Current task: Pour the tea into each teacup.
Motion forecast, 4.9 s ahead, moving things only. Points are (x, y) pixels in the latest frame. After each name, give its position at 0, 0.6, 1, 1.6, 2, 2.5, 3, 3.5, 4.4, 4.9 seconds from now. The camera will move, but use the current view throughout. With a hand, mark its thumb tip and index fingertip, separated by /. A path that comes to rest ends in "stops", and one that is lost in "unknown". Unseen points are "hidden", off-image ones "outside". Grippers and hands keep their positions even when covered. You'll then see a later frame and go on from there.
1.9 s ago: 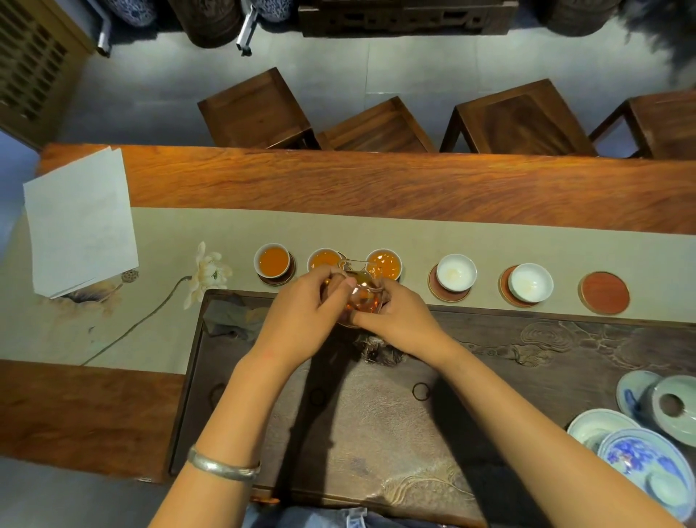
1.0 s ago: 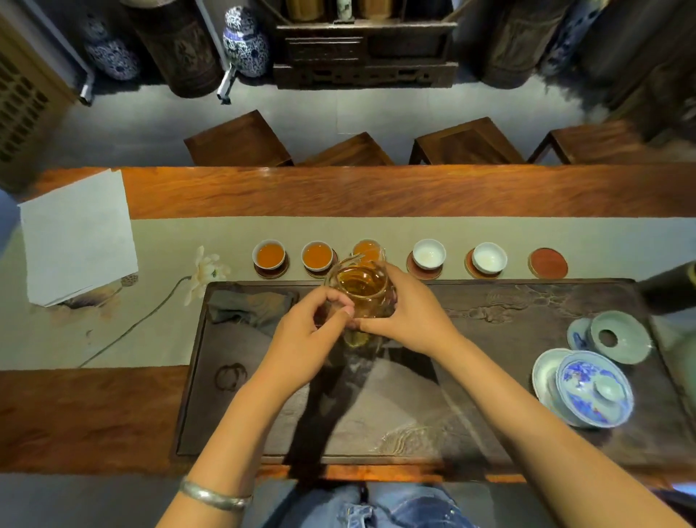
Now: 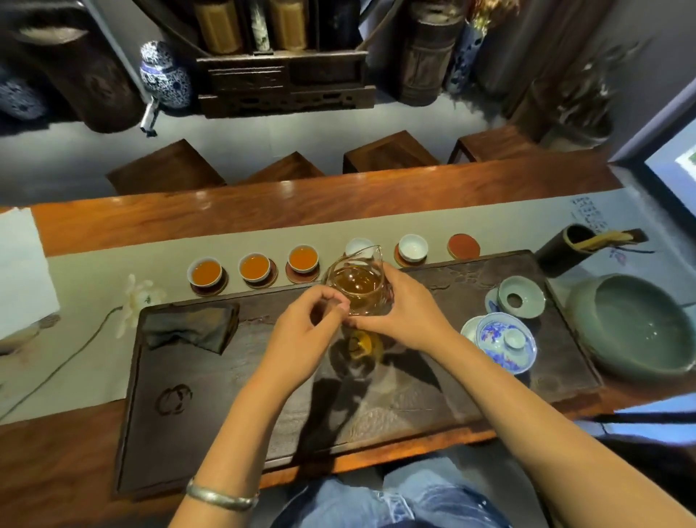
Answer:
glass fairness cup: (359, 285) (377, 266) (375, 260) (357, 255) stops
left hand: (344, 303)/(351, 303) (373, 277)/(380, 279) (368, 264)/(374, 264) (351, 251)/(356, 247) (349, 248)/(352, 243) (347, 248)/(344, 245) (347, 246)/(345, 242) (347, 243)/(344, 239) stops
right hand: (344, 318)/(359, 267) (371, 299)/(367, 259) (366, 289)/(367, 258) (344, 278)/(345, 262) (341, 276)/(344, 263) (342, 270)/(344, 259) (341, 271)/(344, 263) (342, 267)/(343, 260) (344, 261)/(341, 260) (346, 258)/(341, 258)

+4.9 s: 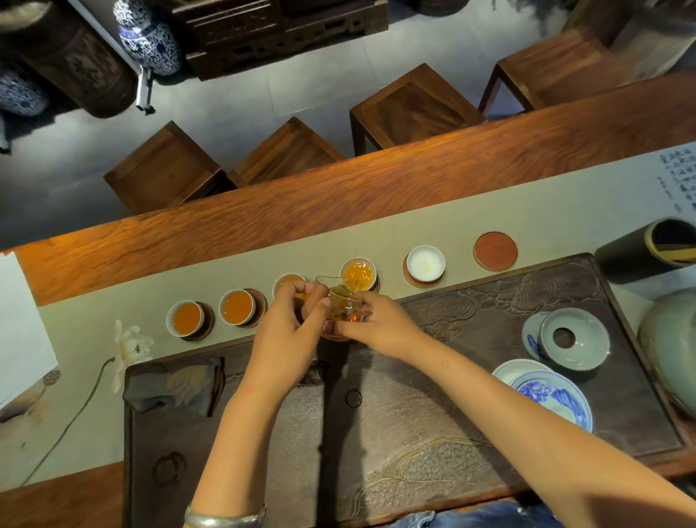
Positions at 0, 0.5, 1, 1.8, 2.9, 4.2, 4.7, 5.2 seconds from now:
glass fairness cup: (341, 307) (341, 307) (341, 307) (342, 303) (381, 299) (411, 279) stops
left hand: (325, 297)/(321, 291) (325, 296)/(321, 291) (327, 293)/(320, 289) (328, 288)/(322, 284) (375, 315)/(365, 309) (409, 268)/(413, 257) stops
right hand: (322, 327)/(325, 306) (324, 325)/(330, 306) (323, 325)/(330, 308) (326, 319)/(333, 308) (367, 332)/(373, 291) (391, 291)/(396, 276) stops

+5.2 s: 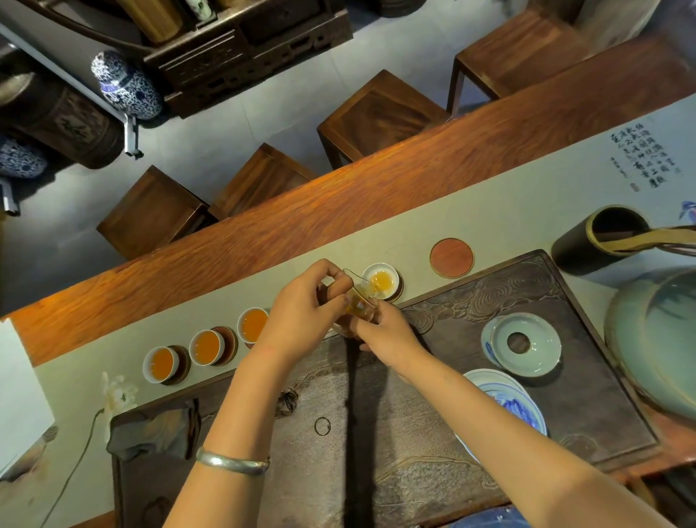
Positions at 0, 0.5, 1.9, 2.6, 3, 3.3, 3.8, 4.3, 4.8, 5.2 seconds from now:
glass fairness cup: (355, 302) (357, 297) (364, 295) (366, 295) (366, 294) (367, 294) (367, 298) (362, 312) (349, 353) (297, 419)
left hand: (345, 295)/(345, 285) (351, 288)/(349, 278) (365, 277)/(362, 268) (368, 276)/(367, 265) (371, 276)/(371, 264) (368, 280)/(367, 269) (363, 296)/(360, 284) (352, 321)/(346, 322) (337, 395)/(336, 394) (293, 461)/(289, 468)
right hand: (340, 314)/(347, 301) (343, 308)/(349, 297) (344, 295)/(351, 292) (347, 295)/(355, 293) (353, 299)/(357, 293) (350, 301)/(356, 297) (346, 316)/(352, 303) (346, 347)/(362, 292) (343, 391)/(360, 298) (297, 462)/(298, 357)

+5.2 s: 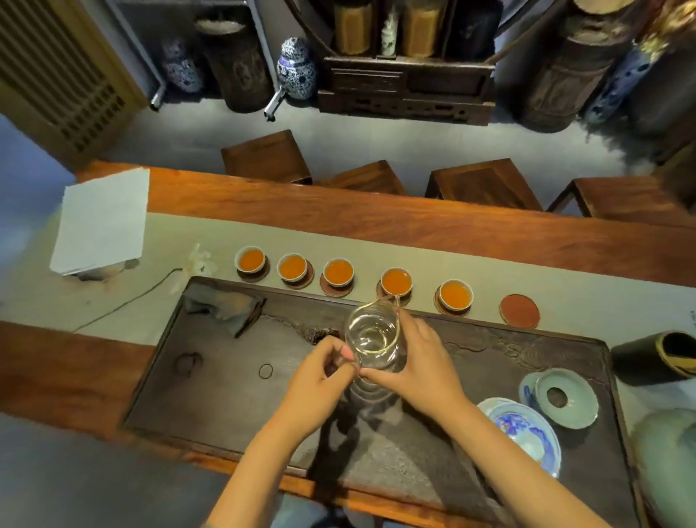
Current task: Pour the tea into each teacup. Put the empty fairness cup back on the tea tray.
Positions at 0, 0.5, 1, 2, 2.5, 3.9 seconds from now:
glass fairness cup: (374, 337) (210, 354) (152, 368) (165, 359) (160, 357) (167, 369)
left hand: (356, 365)/(356, 365) (192, 385)/(182, 385) (135, 399)/(126, 397) (149, 389)/(150, 387) (149, 390)/(138, 384) (191, 381)/(171, 388)
right hand: (357, 368)/(390, 299) (191, 390)/(238, 320) (142, 404)/(177, 333) (158, 392)/(191, 323) (212, 377)/(225, 325) (182, 345)/(184, 313)

